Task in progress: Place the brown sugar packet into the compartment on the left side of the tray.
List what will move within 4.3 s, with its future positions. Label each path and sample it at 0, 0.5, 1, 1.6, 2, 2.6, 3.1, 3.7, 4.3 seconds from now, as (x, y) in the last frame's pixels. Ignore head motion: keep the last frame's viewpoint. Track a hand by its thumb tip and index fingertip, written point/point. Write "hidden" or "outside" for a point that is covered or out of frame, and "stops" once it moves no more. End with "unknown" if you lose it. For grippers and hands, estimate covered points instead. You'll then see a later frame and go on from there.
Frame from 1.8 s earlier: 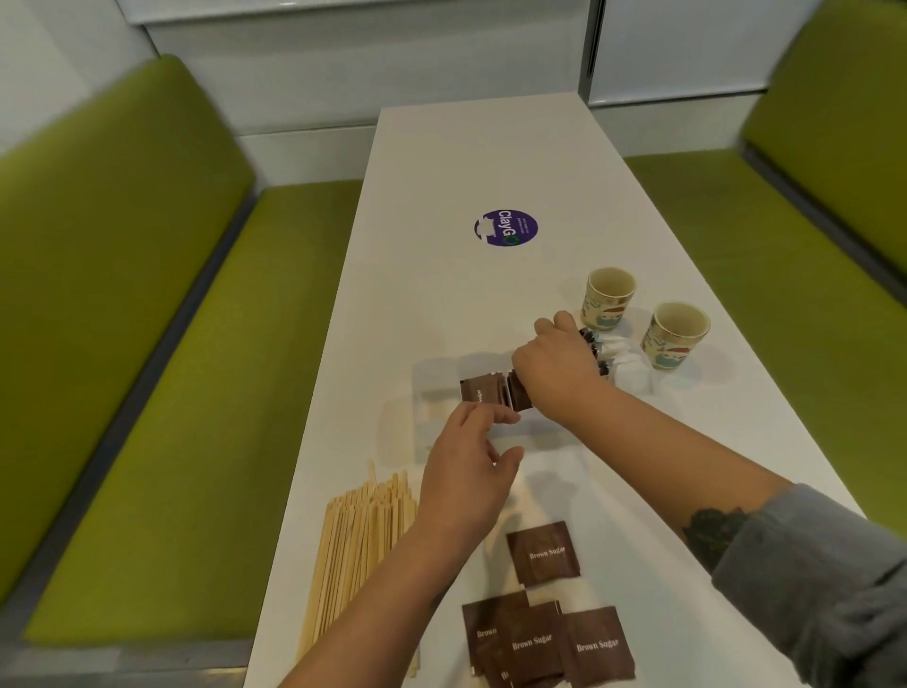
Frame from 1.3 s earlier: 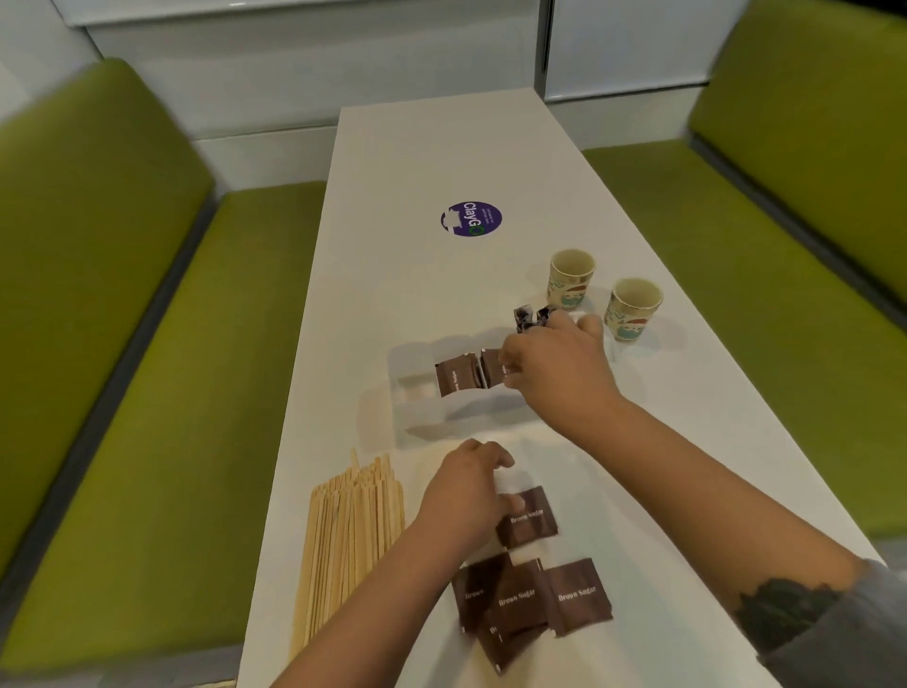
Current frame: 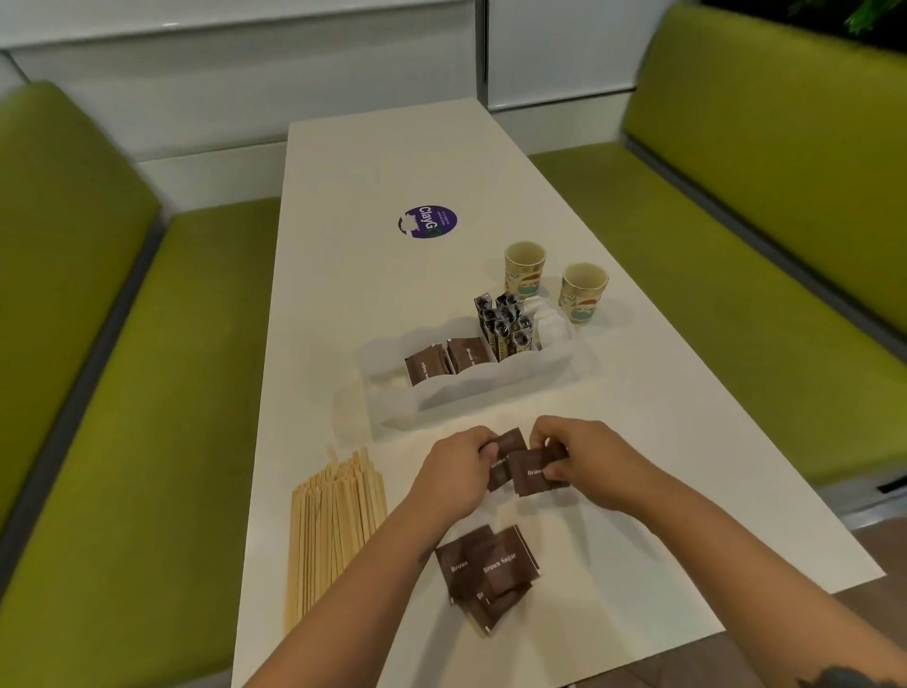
brown sugar packet: (505, 454) (487, 423) (428, 350) (419, 356) (419, 361) hidden hidden hidden hidden
brown sugar packet: (537, 471) (503, 450) (436, 365) (428, 362) stops
brown sugar packet: (503, 562) (503, 562) (503, 562) (503, 562) (503, 562) (503, 562) (501, 561) (504, 555) (499, 541)
left hand: (491, 438)/(499, 445) (496, 438)/(495, 427) (442, 368)/(434, 358) (425, 392)/(418, 368) (428, 398)/(427, 375) (474, 480)/(470, 465) (474, 573)/(461, 512) (467, 563)/(456, 530) (453, 533)/(458, 526)
right hand: (550, 468)/(538, 455) (496, 433)/(488, 389) (448, 361)/(447, 346) (435, 352)/(427, 337) (434, 352)/(415, 330) (446, 377)/(444, 357) (515, 580)/(494, 521) (516, 545)/(506, 529) (510, 531)/(510, 522)

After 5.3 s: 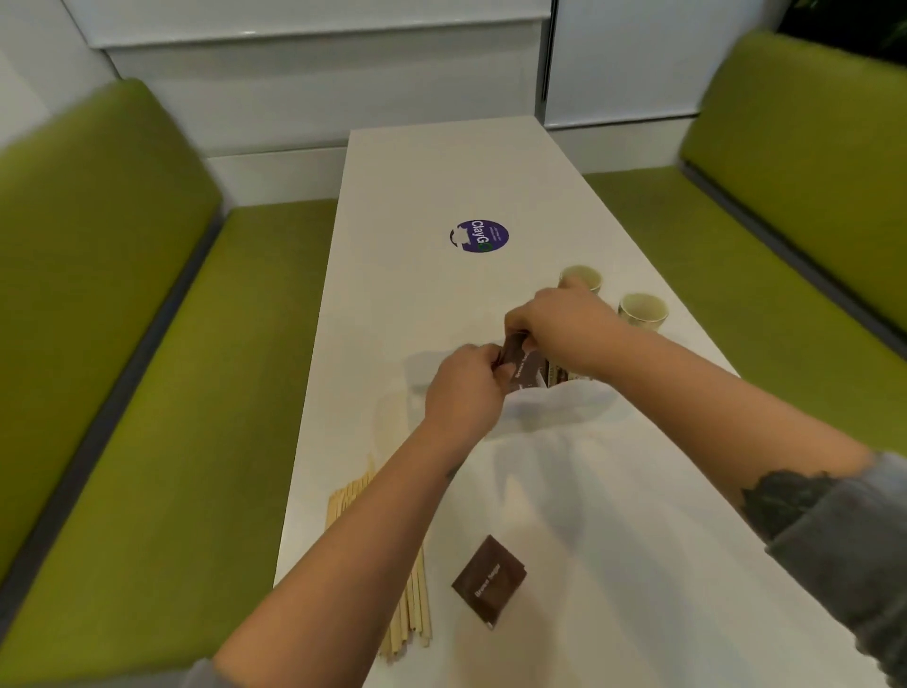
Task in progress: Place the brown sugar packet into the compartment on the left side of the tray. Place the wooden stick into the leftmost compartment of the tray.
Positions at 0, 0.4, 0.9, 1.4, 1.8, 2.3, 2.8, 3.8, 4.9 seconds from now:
brown sugar packet: (527, 366) (522, 374) (522, 380) (509, 373) (516, 372) stops
brown sugar packet: (509, 355) (501, 360) (506, 365) (492, 374) hidden hidden hidden hidden hidden
brown sugar packet: (489, 580) (489, 580) (489, 580) (489, 580) (489, 580) (500, 558) (494, 492) (467, 382) (470, 380)
left hand: (505, 358)/(504, 371) (504, 363)/(490, 354) (498, 361)/(494, 356) (496, 381)/(488, 367) (500, 524)/(482, 482) (512, 616)/(488, 536) (501, 501)/(485, 470) (443, 376)/(445, 344) (341, 519)/(305, 503)
right hand: (524, 327)/(507, 335) (509, 339)/(496, 348) (509, 340)/(500, 334) (498, 355)/(491, 336) (495, 482)/(497, 460) (500, 570)/(503, 536) (509, 493)/(508, 491) (471, 356)/(469, 338) (383, 502)/(401, 506)

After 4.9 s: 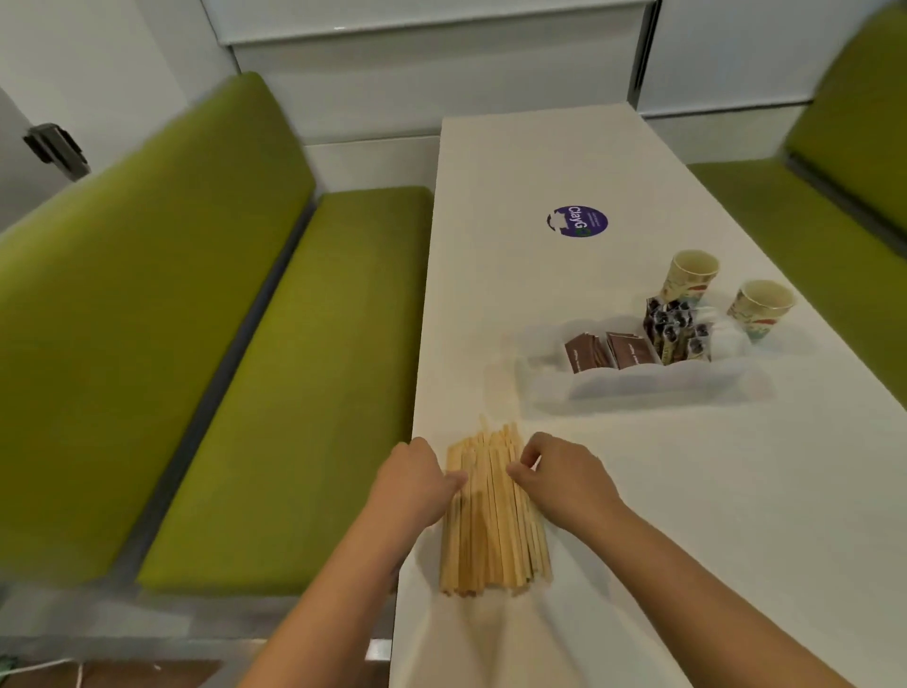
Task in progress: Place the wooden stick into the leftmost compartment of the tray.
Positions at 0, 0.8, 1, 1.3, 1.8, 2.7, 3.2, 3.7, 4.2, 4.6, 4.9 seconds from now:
bunch of wooden stir sticks: (492, 508) (503, 502) (503, 496) (508, 473) (529, 452) (616, 395) (613, 453) (585, 371) (560, 300) (541, 338) (532, 340)
left hand: (465, 466)/(428, 450) (483, 475)/(473, 483) (472, 453)/(469, 464) (469, 428)/(481, 434) (524, 421)/(530, 424) (614, 402)/(650, 388) (621, 441)/(652, 438) (611, 426)/(646, 424) (569, 305)/(583, 301) (555, 344)/(528, 311) (548, 343)/(521, 324)
right hand: (507, 454)/(522, 460) (513, 472)/(525, 483) (516, 460)/(530, 479) (512, 437)/(530, 458) (518, 420)/(535, 438) (597, 355)/(590, 344) (625, 386)/(612, 409) (609, 381)/(591, 391) (555, 268)/(551, 269) (528, 302)/(531, 305) (517, 303)/(519, 297)

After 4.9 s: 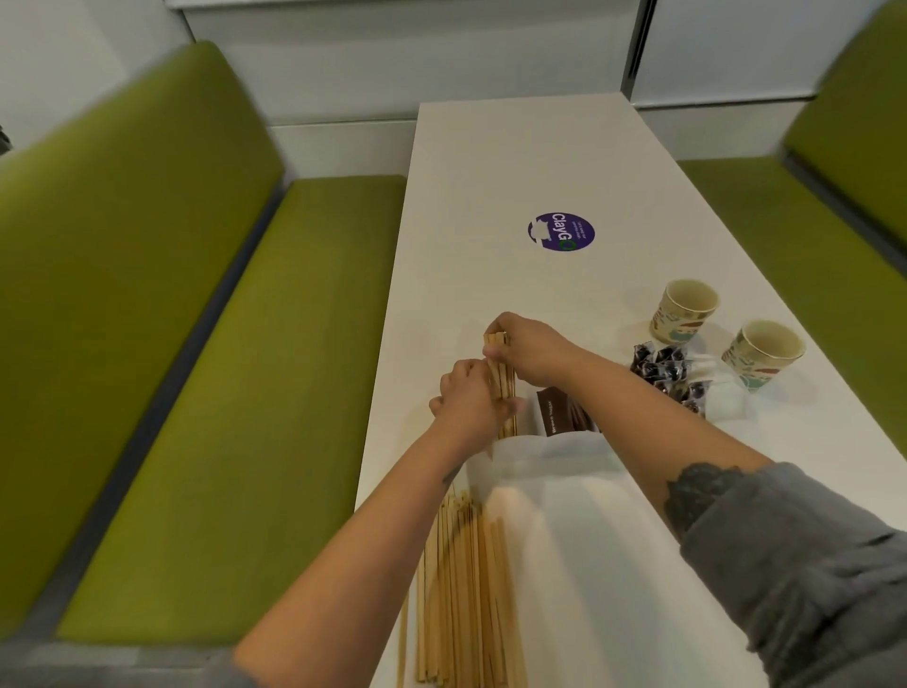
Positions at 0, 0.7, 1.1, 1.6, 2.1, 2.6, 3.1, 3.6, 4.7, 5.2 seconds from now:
bunch of wooden stir sticks: hidden (464, 593) (464, 593) (459, 593) (461, 593) (475, 564) (483, 578) (546, 489) (576, 373) (531, 370)
left hand: (519, 392)/(490, 364) (464, 421)/(429, 390) (438, 536)/(390, 509) (448, 583)/(416, 592) (436, 572)/(420, 591) (456, 549)/(482, 557) (500, 522)/(518, 537) (569, 530)/(574, 528) (565, 408)/(588, 404) (538, 384)/(524, 372)
right hand: (484, 344)/(487, 334) (525, 341)/(543, 319) (477, 526)/(511, 519) (462, 581)/(509, 564) (507, 581)/(504, 604) (481, 545)/(492, 573) (505, 566)/(495, 552) (532, 513)/(561, 441) (529, 362)/(557, 384) (515, 332)/(534, 357)

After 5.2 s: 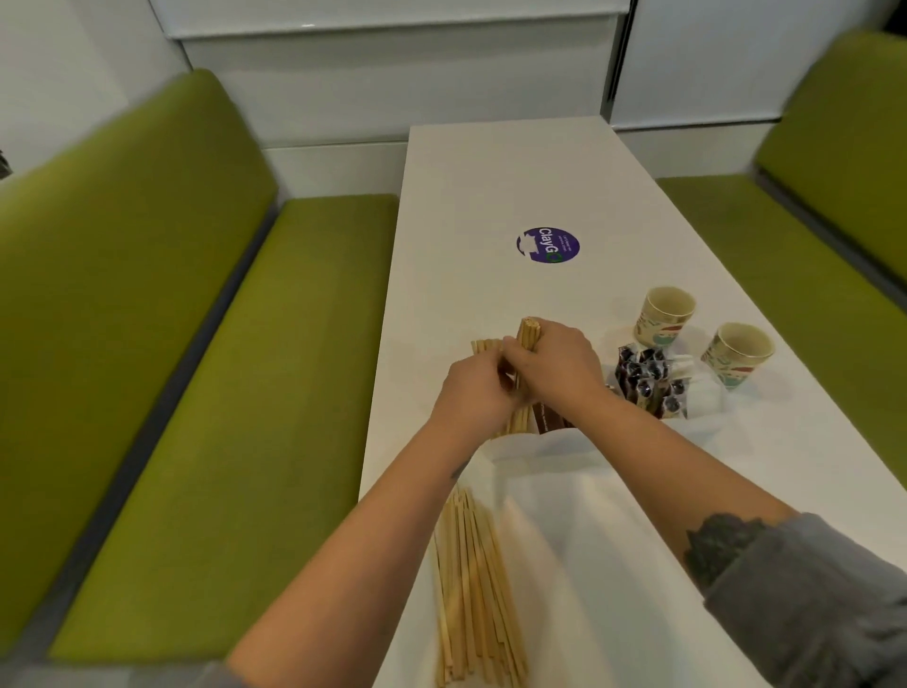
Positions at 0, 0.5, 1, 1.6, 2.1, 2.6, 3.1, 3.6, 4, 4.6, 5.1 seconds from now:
bunch of wooden stir sticks: (523, 372) (516, 383) (506, 385) (506, 385) (506, 385) (506, 385) (506, 385) (506, 385) (506, 385) hidden hidden
bunch of wooden stir sticks: (478, 589) (478, 589) (478, 589) (467, 602) (472, 554) (476, 532) (478, 505) (527, 472) (525, 430) (523, 374) (494, 378)
left hand: (530, 385)/(517, 374) (511, 390)/(498, 387) (484, 391)/(457, 385) (450, 543)/(416, 517) (460, 562)/(423, 528) (450, 535)/(426, 529) (508, 493)/(523, 505) (538, 468)/(556, 484) (532, 504)/(559, 506) (525, 366)/(539, 376) (511, 397)/(483, 371)
right hand: (507, 336)/(526, 359) (494, 355)/(528, 347) (516, 353)/(547, 338) (457, 556)/(510, 533) (498, 569)/(504, 556) (504, 563)/(506, 551) (493, 534)/(498, 508) (547, 453)/(561, 400) (507, 496)/(499, 457) (531, 352)/(508, 343) (496, 363)/(486, 352)

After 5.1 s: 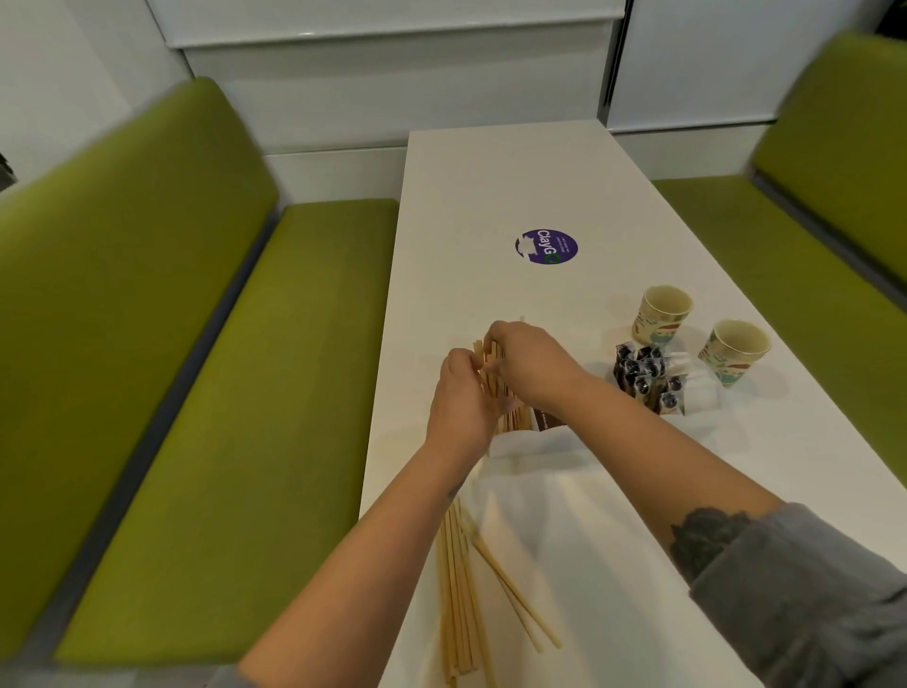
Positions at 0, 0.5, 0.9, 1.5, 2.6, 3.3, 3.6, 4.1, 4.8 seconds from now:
bunch of wooden stir sticks: (461, 589) (461, 589) (461, 589) (470, 571) (459, 560) (469, 514) (440, 506) (492, 459) (506, 484)
left hand: (511, 395)/(483, 369) (491, 384)/(471, 374) (451, 469)/(466, 451) (443, 539)/(485, 510) (445, 540)/(457, 526) (444, 518)/(456, 558) (461, 495)/(491, 497) (507, 465)/(524, 472) (515, 482)/(529, 505)
right hand: (496, 361)/(486, 351) (486, 362)/(481, 316) (493, 460)/(504, 436) (452, 586)/(503, 539) (495, 566)/(495, 542) (499, 531)/(498, 516) (469, 528)/(467, 491) (505, 434)/(501, 394) (494, 477)/(479, 455)

